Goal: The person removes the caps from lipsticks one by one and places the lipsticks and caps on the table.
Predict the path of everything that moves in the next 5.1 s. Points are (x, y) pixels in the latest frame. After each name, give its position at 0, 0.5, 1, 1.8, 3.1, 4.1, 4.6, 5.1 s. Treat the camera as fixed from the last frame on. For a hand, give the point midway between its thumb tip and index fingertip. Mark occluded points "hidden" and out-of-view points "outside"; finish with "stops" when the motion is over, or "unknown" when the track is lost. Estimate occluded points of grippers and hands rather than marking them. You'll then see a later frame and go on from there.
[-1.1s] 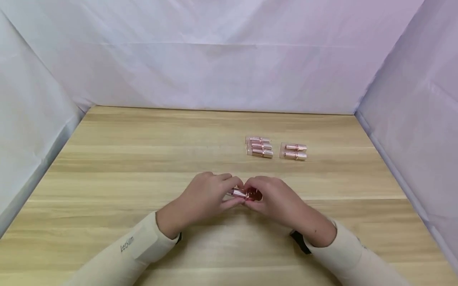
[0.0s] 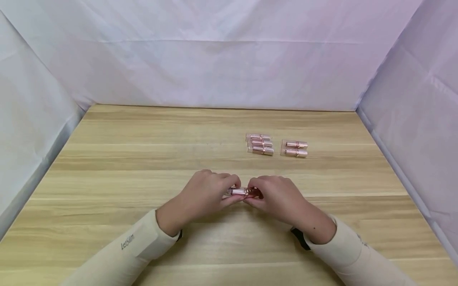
rose-gold lipstick tube: (245, 191) (246, 193) (246, 194) (246, 194) (249, 193) (253, 196) (256, 193) (256, 190)
right hand: (247, 201) (248, 202) (248, 203) (249, 203) (252, 202) (255, 203) (257, 199) (257, 198)

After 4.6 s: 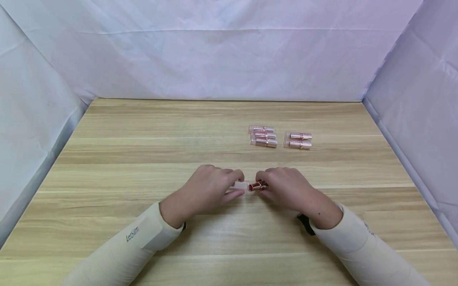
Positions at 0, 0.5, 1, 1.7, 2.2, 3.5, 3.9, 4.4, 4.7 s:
rose-gold lipstick tube: (259, 186) (259, 183) (259, 182) (260, 183) (259, 183) (259, 184) (253, 185) (249, 186) (249, 187)
left hand: (242, 188) (238, 184) (237, 182) (239, 180) (237, 185) (232, 186) stops
right hand: (260, 192) (261, 191) (261, 190) (261, 192) (261, 192) (259, 193) (253, 194) (250, 193) (254, 187)

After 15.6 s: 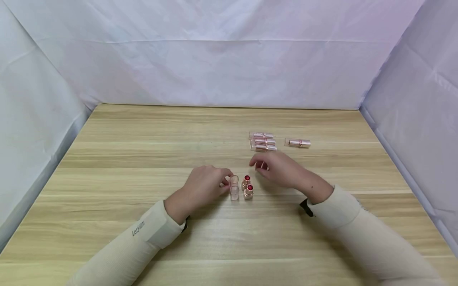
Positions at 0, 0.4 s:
right hand: (254, 169) (269, 150)

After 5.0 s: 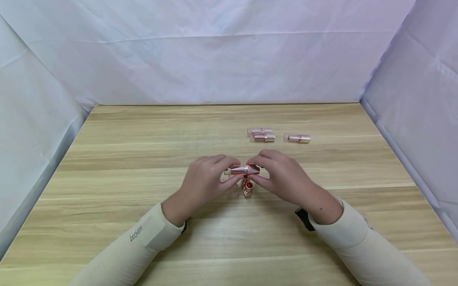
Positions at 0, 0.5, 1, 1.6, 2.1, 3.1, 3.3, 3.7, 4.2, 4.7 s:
rose-gold lipstick tube: (245, 169) (245, 169) (245, 169) (245, 170) (247, 169) (252, 167) (254, 166) (256, 167) (256, 165) (257, 169)

